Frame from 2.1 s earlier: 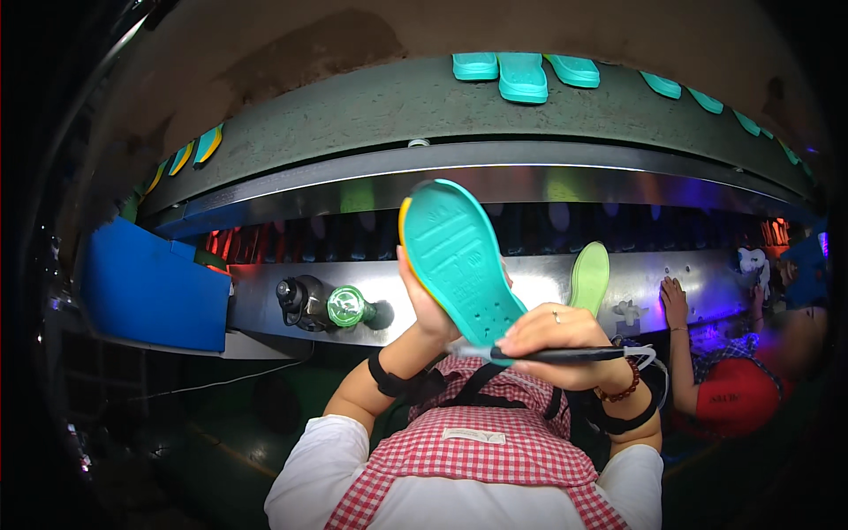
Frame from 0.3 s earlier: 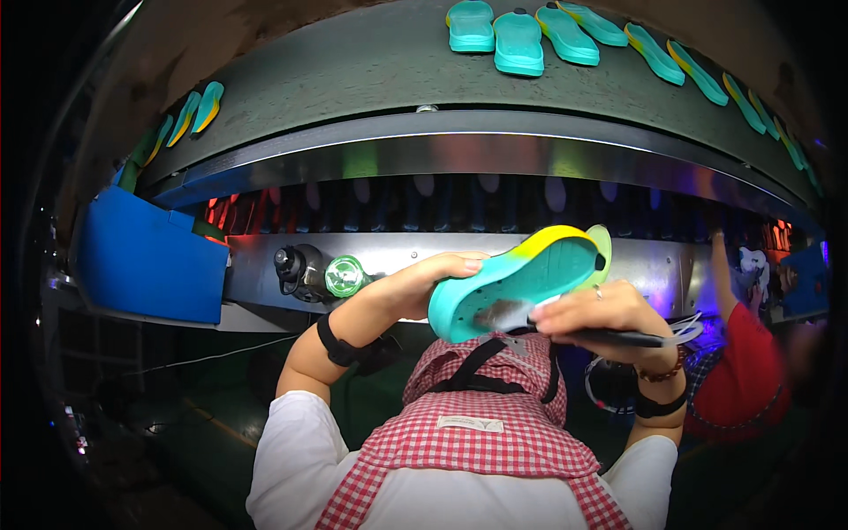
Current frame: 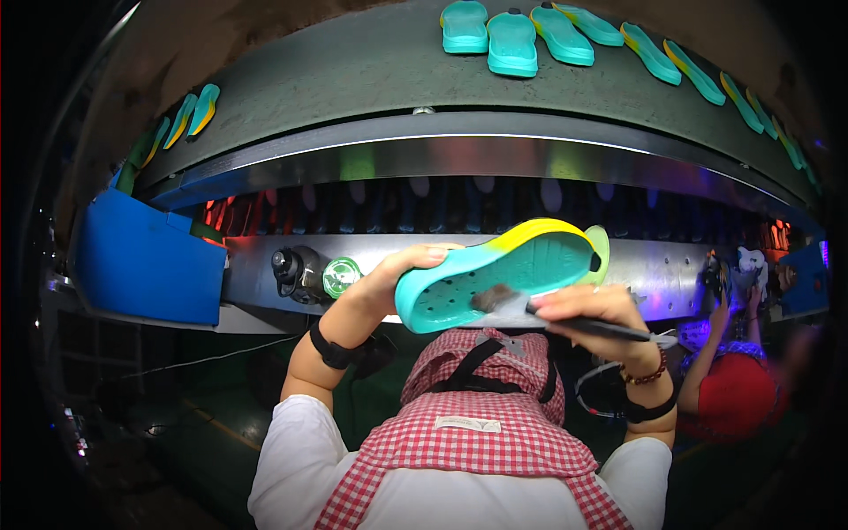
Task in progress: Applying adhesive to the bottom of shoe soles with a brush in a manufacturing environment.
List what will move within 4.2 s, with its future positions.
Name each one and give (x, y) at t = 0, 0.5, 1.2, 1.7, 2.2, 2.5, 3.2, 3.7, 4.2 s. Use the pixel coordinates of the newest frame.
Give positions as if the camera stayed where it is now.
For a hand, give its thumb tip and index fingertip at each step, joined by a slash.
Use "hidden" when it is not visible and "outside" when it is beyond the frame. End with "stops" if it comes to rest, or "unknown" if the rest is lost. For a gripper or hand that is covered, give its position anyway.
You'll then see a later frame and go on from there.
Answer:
teal and yellow shoe sole: (496, 277) (475, 270) (443, 238) (440, 190) (463, 183) (481, 178) (512, 285) (483, 274) (469, 250)
black-handled glue brush: (559, 314) (544, 280) (539, 302) (546, 279) (537, 322) (545, 303) (553, 344) (557, 320) (535, 261)
left hand: (440, 255)/(485, 262) (416, 222)/(496, 223) (369, 215)/(461, 188) (392, 225)/(469, 194) (410, 209)/(483, 192) (408, 202)/(477, 190) (493, 258)/(514, 277) (461, 251)/(483, 262) (438, 245)/(476, 250)
right hand: (555, 332)/(545, 317) (523, 292)/(519, 276) (521, 324)/(518, 304) (544, 293)/(537, 276) (528, 323)/(520, 305) (530, 323)/(525, 310) (553, 350)/(531, 346) (555, 326)/(538, 315) (531, 262)/(524, 249)

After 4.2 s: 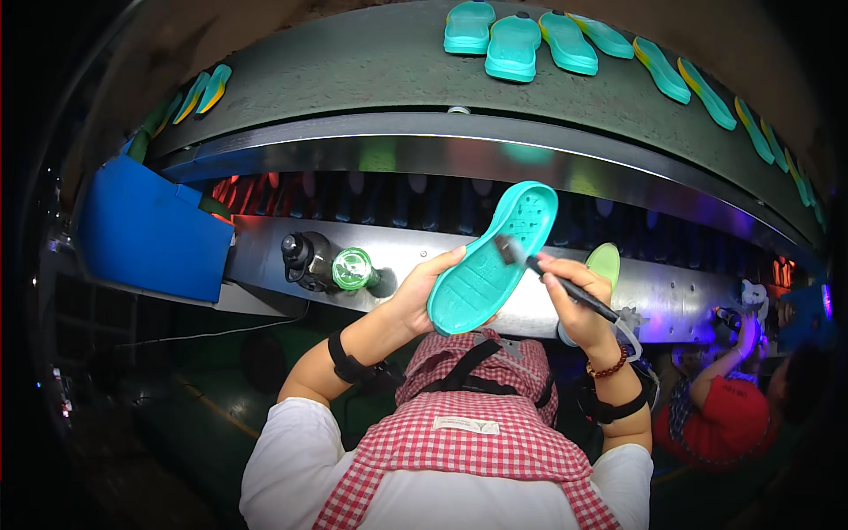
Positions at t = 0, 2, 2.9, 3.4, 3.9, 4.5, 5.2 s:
teal and yellow shoe sole: (493, 260) (228, 86) stops
teal and yellow shoe sole: (468, 28) (417, 288) (468, 262) (490, 281) (439, 232) (513, 219) (514, 306)
black-handled glue brush: (556, 278) (551, 262) (517, 325) (552, 309) (573, 339) (552, 338) (567, 337)
left hand: (462, 250)/(498, 259) (415, 251)/(468, 249) (425, 234)/(485, 230) (434, 231)/(508, 229) (357, 217)/(453, 182) (452, 243)/(503, 236) (481, 277)/(509, 291)
right hand: (552, 278)/(547, 265) (556, 270)/(552, 246) (507, 321)/(505, 308) (528, 317)/(523, 299) (542, 342)/(538, 326) (540, 340)/(533, 320) (561, 351)/(551, 338)

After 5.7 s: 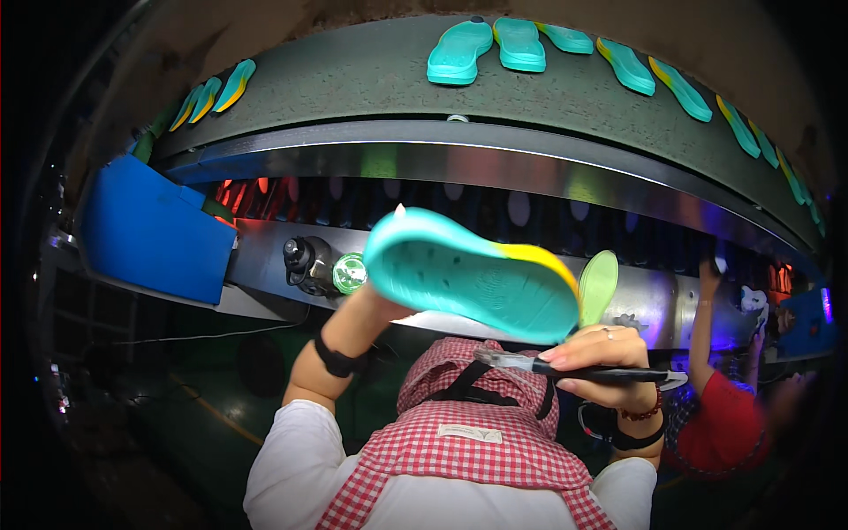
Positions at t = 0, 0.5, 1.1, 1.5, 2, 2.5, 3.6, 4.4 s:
teal and yellow shoe sole: (473, 277) (477, 268) (470, 235) (502, 213) (523, 206) (547, 303) (529, 273) (269, 83)
black-handled glue brush: (570, 368) (546, 369) (570, 340) (541, 346) (545, 371) (565, 363) (597, 278) (609, 298)
left hand: (391, 218)/(458, 236) (413, 225)/(498, 222) (387, 202)/(488, 188) (437, 227)/(506, 213) (454, 206)/(527, 210) (522, 280)/(539, 288) (494, 260)/(523, 271) (254, 135)/(282, 100)
right hand: (556, 379)/(550, 362) (529, 378)/(523, 363) (557, 358)/(553, 340) (528, 355)/(524, 335) (527, 387)/(518, 371) (559, 370)/(540, 359) (580, 278)/(578, 269) (627, 313)/(619, 290)

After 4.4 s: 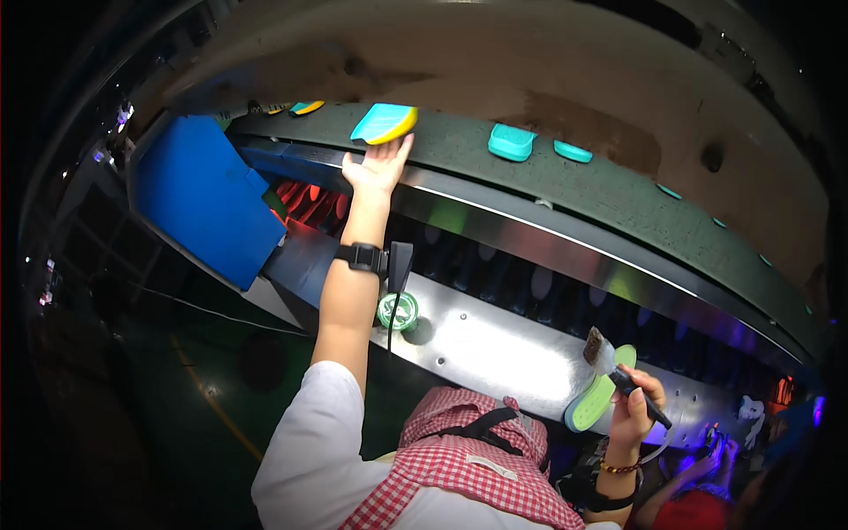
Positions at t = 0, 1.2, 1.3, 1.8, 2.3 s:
teal and yellow shoe sole: (511, 142) (479, 327) (515, 345) (533, 328) (547, 355)
black-handled glue brush: (625, 382) (598, 357) (590, 352) (561, 388) (590, 394)
left hand: (345, 154)/(380, 130) (462, 320)/(499, 327) (481, 306)/(535, 327) (501, 298)/(548, 309) (519, 307)/(572, 327)
right hand: (638, 396)/(635, 377) (598, 359)/(597, 346) (585, 355)/(585, 340) (550, 384)/(552, 374) (569, 399)/(568, 384)

